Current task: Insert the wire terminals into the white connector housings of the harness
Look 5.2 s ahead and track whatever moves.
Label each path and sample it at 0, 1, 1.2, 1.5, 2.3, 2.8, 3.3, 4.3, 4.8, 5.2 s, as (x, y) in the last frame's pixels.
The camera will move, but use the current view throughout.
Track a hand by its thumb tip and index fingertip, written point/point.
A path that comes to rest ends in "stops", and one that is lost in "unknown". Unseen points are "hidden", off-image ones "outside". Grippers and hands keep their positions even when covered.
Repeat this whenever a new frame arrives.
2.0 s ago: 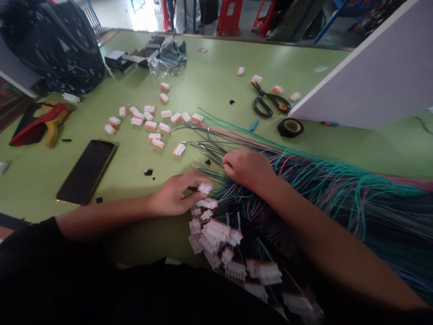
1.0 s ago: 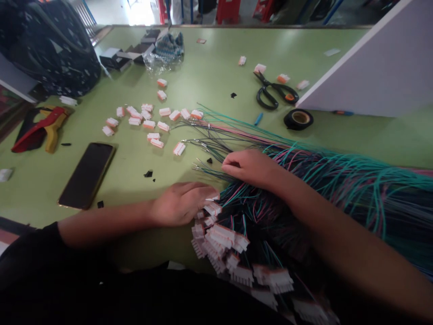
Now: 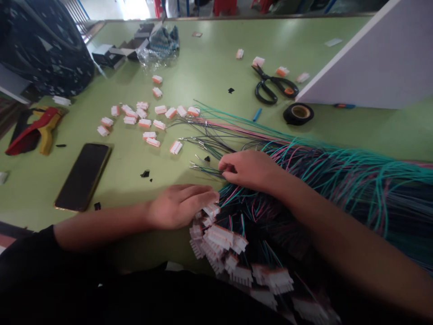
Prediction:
white connector housing: hidden hidden hidden hidden (201, 175) (200, 170) (200, 172) (205, 182) stops
green wire with terminal: hidden hidden hidden hidden (219, 158) (220, 173) (219, 174) hidden hidden hidden
left hand: (201, 204)/(216, 197) (200, 201)/(219, 194) (200, 200)/(217, 194) (201, 201)/(219, 195) (205, 180)/(205, 171) (205, 176)/(202, 165) (207, 179)/(201, 169) (210, 188)/(206, 180) (211, 191)/(209, 186) (210, 188)/(208, 181)
right hand: (229, 172)/(222, 172) (236, 164)/(227, 167) (235, 161)/(227, 164) (230, 160)/(230, 163) (220, 158)/(215, 152) (221, 173)/(221, 180) (220, 174)/(223, 182) (245, 139)/(239, 145) (228, 142)/(226, 146) (228, 142)/(227, 145)

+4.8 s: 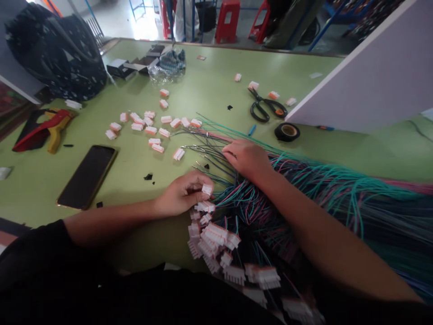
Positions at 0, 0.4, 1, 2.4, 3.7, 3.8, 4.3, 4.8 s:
white connector housing: (207, 190) (205, 187) (206, 186) (200, 175) (200, 176) (200, 177) (204, 182) (203, 181)
dark wire with terminal: hidden (224, 155) (220, 157) (217, 175) (213, 176) (212, 177) hidden hidden
left hand: (210, 195)/(209, 190) (209, 192)/(208, 186) (209, 192)/(207, 184) (206, 183)/(202, 174) (207, 183)/(202, 174) (207, 184)/(202, 174) (209, 189)/(205, 179) (209, 186)/(204, 178)
right hand: (225, 152)/(223, 156) (226, 152)/(224, 155) (224, 157)/(223, 162) (218, 173)/(218, 177) (212, 176)/(215, 183) (211, 177)/(214, 185) (237, 147)/(232, 151) (240, 140)/(235, 141)

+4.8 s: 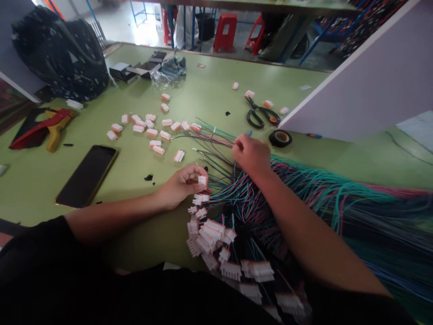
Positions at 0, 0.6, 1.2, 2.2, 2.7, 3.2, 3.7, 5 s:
gray wire with terminal: (235, 147) (231, 142) (218, 173) (215, 176) (214, 177) (216, 177) hidden hidden
black wire with terminal: hidden hidden hidden hidden hidden hidden (227, 161) (220, 174)
right hand: (237, 144)/(233, 145) (234, 143)/(227, 142) (218, 173)/(218, 178) (215, 175)/(215, 179) (213, 178)/(213, 182) (218, 173)/(217, 178) (229, 159)/(228, 162) (220, 175)/(213, 176)

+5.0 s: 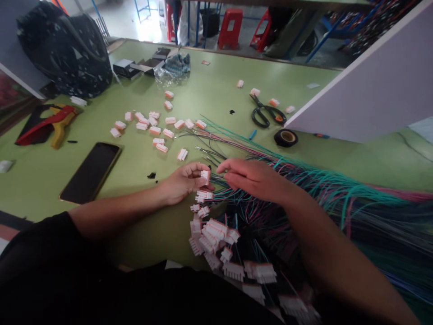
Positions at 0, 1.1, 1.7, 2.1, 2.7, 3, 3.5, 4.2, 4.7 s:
black wire with terminal: (224, 174) (222, 177) (222, 177) (222, 177) (219, 177) (218, 177) (214, 176) hidden hidden
right hand: (225, 174)/(217, 176) (223, 174)/(223, 181) (223, 174)/(224, 182) (224, 173)/(223, 180) (219, 173)/(219, 181) (219, 174)/(219, 182) (215, 173)/(216, 181) (258, 133)/(253, 137) (244, 141)/(243, 143)

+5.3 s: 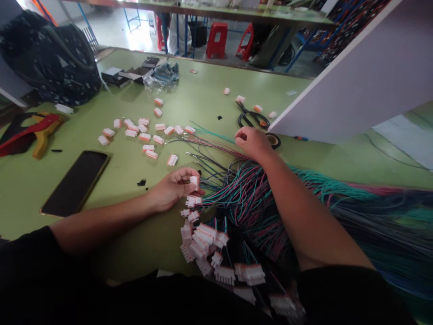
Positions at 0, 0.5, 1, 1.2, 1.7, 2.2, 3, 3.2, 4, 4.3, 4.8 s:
pink wire with terminal: hidden hidden hidden hidden (242, 143) (248, 131) (207, 172) (207, 171) (204, 172) (203, 175) (210, 174)
right hand: (239, 139)/(234, 138) (233, 144)/(229, 144) (234, 151)/(230, 150) (234, 153)/(231, 154) (245, 142)/(241, 142) (249, 133)/(242, 130) (208, 171)/(208, 176) (207, 170)/(208, 175) (204, 174)/(206, 180) (207, 169)/(207, 175) (241, 146)/(239, 148)

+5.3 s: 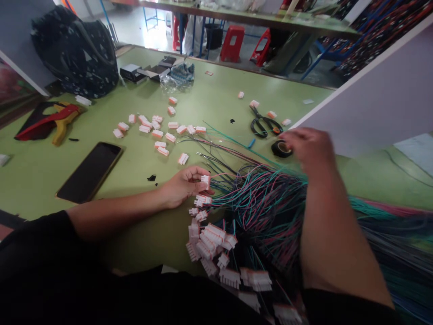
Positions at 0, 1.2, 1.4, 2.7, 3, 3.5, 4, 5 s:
white connector housing: (205, 181) (203, 181) (204, 181) (203, 180) (203, 182) hidden hidden (211, 197)
left hand: (209, 186)/(207, 177) (209, 188)/(206, 180) (208, 188)/(205, 179) (208, 186)/(205, 176) (208, 187)/(205, 178) (226, 284)/(240, 234) (220, 277)/(237, 228) (168, 152)/(172, 147)

